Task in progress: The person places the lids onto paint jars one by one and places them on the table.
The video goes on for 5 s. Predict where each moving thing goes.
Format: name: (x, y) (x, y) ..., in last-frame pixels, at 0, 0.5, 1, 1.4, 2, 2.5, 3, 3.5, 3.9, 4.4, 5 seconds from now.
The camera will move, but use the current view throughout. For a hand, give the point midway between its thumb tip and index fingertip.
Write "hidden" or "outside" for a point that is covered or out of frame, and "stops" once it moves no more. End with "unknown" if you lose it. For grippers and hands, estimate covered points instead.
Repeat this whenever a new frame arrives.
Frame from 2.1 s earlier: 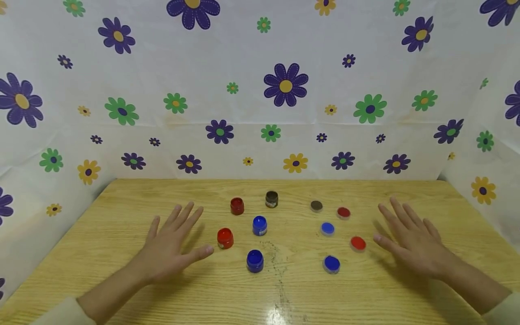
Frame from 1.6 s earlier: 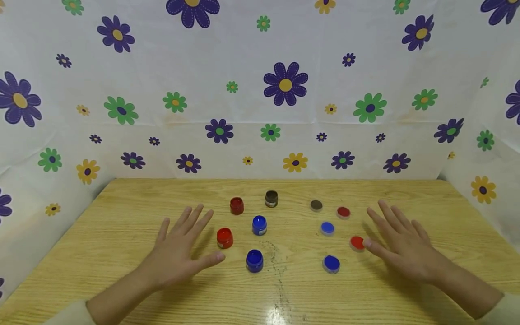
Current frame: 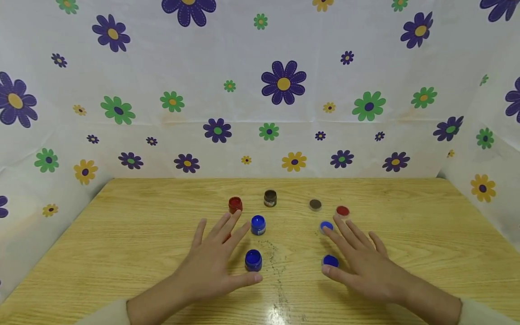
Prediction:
dark blue paint jar: (253, 260) (253, 260) (253, 260) (253, 260) (253, 260) (256, 262) (262, 266) (271, 274) (273, 275) (273, 269) (278, 266)
dark blue lid: (330, 261) (330, 261) (330, 261) (330, 261) (330, 261) (330, 263) (327, 262) (313, 282) (300, 291) (301, 267) (299, 268)
left hand: (249, 242) (252, 244) (250, 251) (248, 255) (247, 260) (249, 260) (253, 264) (261, 272) (265, 274) (263, 267) (267, 263)
right hand: (311, 240) (312, 238) (312, 243) (315, 251) (315, 259) (315, 261) (313, 260) (297, 278) (286, 286) (289, 262) (286, 260)

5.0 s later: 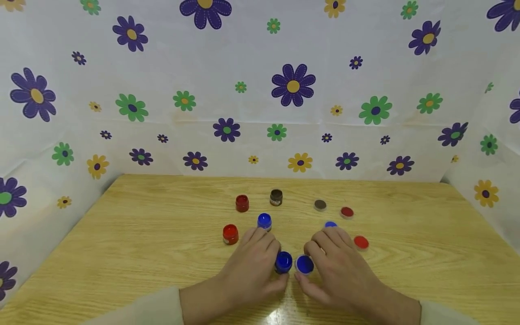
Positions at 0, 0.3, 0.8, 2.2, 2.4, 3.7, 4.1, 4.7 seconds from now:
dark blue lid: (305, 265) (303, 264) (297, 265) (288, 262) stops
right hand: (292, 257) (292, 256) (285, 257) (277, 258) (278, 259) stops

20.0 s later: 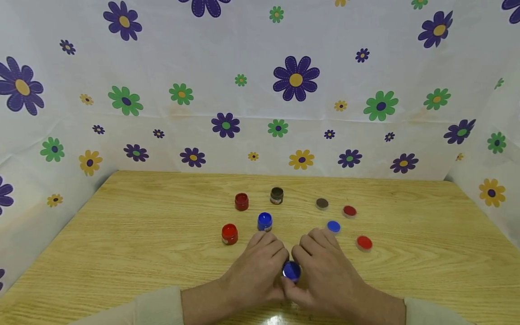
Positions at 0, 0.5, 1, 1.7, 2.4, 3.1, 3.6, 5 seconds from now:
dark blue paint jar: (291, 273) (291, 278) (301, 279) (327, 278) (325, 284) stops
dark blue lid: (292, 271) (293, 275) (302, 274) (328, 274) stops
bright red paint jar: (230, 234) (230, 234) (230, 234) (230, 234) (230, 234) (230, 234) (230, 233) (266, 248)
bright red lid: (365, 243) (365, 243) (365, 243) (365, 243) (365, 243) (365, 243) (366, 240) (322, 256)
left hand: (279, 269) (281, 278) (278, 274) (246, 263) (220, 239) (218, 230) (224, 232) (256, 247)
right hand: (283, 266) (284, 272) (292, 271) (314, 270) (353, 237) (351, 238) (350, 239) (308, 253)

